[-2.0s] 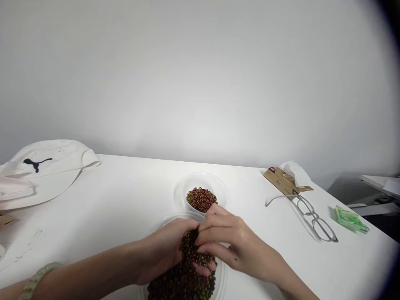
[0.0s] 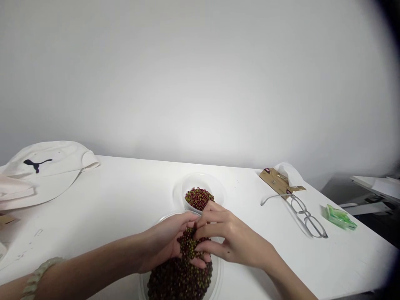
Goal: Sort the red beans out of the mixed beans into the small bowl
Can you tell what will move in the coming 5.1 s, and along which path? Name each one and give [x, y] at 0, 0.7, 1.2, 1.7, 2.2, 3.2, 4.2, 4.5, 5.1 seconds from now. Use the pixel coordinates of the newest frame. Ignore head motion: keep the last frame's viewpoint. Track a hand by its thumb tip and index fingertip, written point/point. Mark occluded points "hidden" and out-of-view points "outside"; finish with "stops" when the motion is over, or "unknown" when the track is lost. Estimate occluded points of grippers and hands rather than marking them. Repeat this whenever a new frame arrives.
left hand: [203, 220]/[216, 237] [203, 227]/[211, 242] [203, 227]/[211, 241] [202, 228]/[211, 242] [207, 234]/[213, 243] [204, 226]/[214, 239] stops
right hand: [199, 247]/[196, 249] [200, 240]/[197, 246] [199, 240]/[195, 249] [201, 244]/[197, 249] [215, 187]/[210, 186] [198, 245]/[196, 252] [215, 189]/[212, 190] [212, 194]/[210, 189] [197, 239]/[196, 245]

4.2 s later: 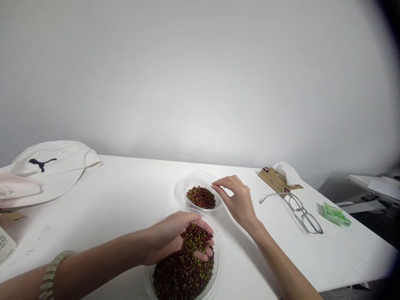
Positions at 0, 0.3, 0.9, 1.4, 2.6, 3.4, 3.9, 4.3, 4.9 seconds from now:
right hand: [216, 187]/[213, 188] [214, 192]/[211, 187] [199, 234]/[198, 240] [219, 192]/[212, 189] [226, 266]/[225, 229] [234, 222]/[243, 229] [239, 228]/[246, 235] [240, 227]/[246, 236] [202, 231]/[201, 225]

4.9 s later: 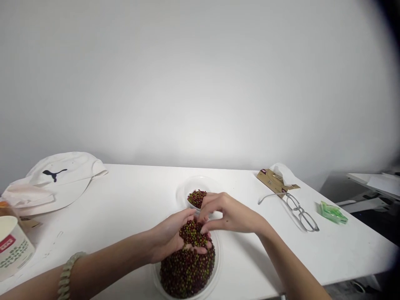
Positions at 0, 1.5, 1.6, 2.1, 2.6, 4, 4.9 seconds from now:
left hand: [201, 211]/[212, 228] [197, 204]/[209, 218] [197, 203]/[209, 219] [200, 206]/[210, 216] [198, 205]/[209, 218] stops
right hand: [202, 230]/[200, 224] [216, 183]/[211, 179] [217, 182]/[213, 178] [199, 224]/[196, 222] [210, 194]/[207, 195] [203, 222]/[202, 223] [202, 223]/[200, 220]

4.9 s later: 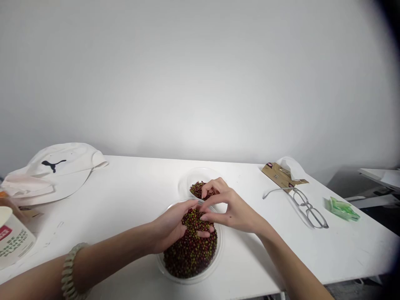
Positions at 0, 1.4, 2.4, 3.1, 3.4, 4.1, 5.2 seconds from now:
left hand: [200, 201]/[213, 215] [204, 208]/[212, 216] stops
right hand: [203, 218]/[201, 215] [214, 184]/[208, 180] [203, 217]/[203, 219] [213, 184]/[214, 184] [201, 225]/[200, 220] [212, 188]/[210, 190] [202, 220]/[201, 223]

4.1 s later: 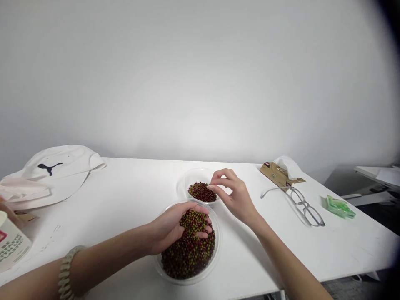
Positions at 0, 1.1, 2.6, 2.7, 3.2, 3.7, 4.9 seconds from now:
right hand: [210, 188]/[208, 190] [200, 220]/[199, 223] [212, 185]/[209, 187] [213, 183]/[209, 183] [198, 224]/[197, 228] [213, 184]/[209, 184] [195, 223]/[198, 230]

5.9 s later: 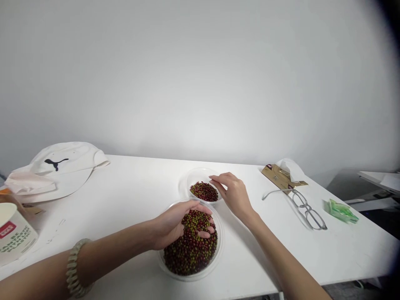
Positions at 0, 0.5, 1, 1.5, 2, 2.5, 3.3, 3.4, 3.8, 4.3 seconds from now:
right hand: [215, 180]/[211, 177] [224, 175]/[218, 167] [218, 179]/[213, 177] [206, 205]/[202, 203] [200, 221]/[198, 227] [215, 184]/[212, 186] [212, 186]/[207, 182] [210, 188]/[206, 186] [200, 221]/[198, 225] [210, 198]/[204, 198]

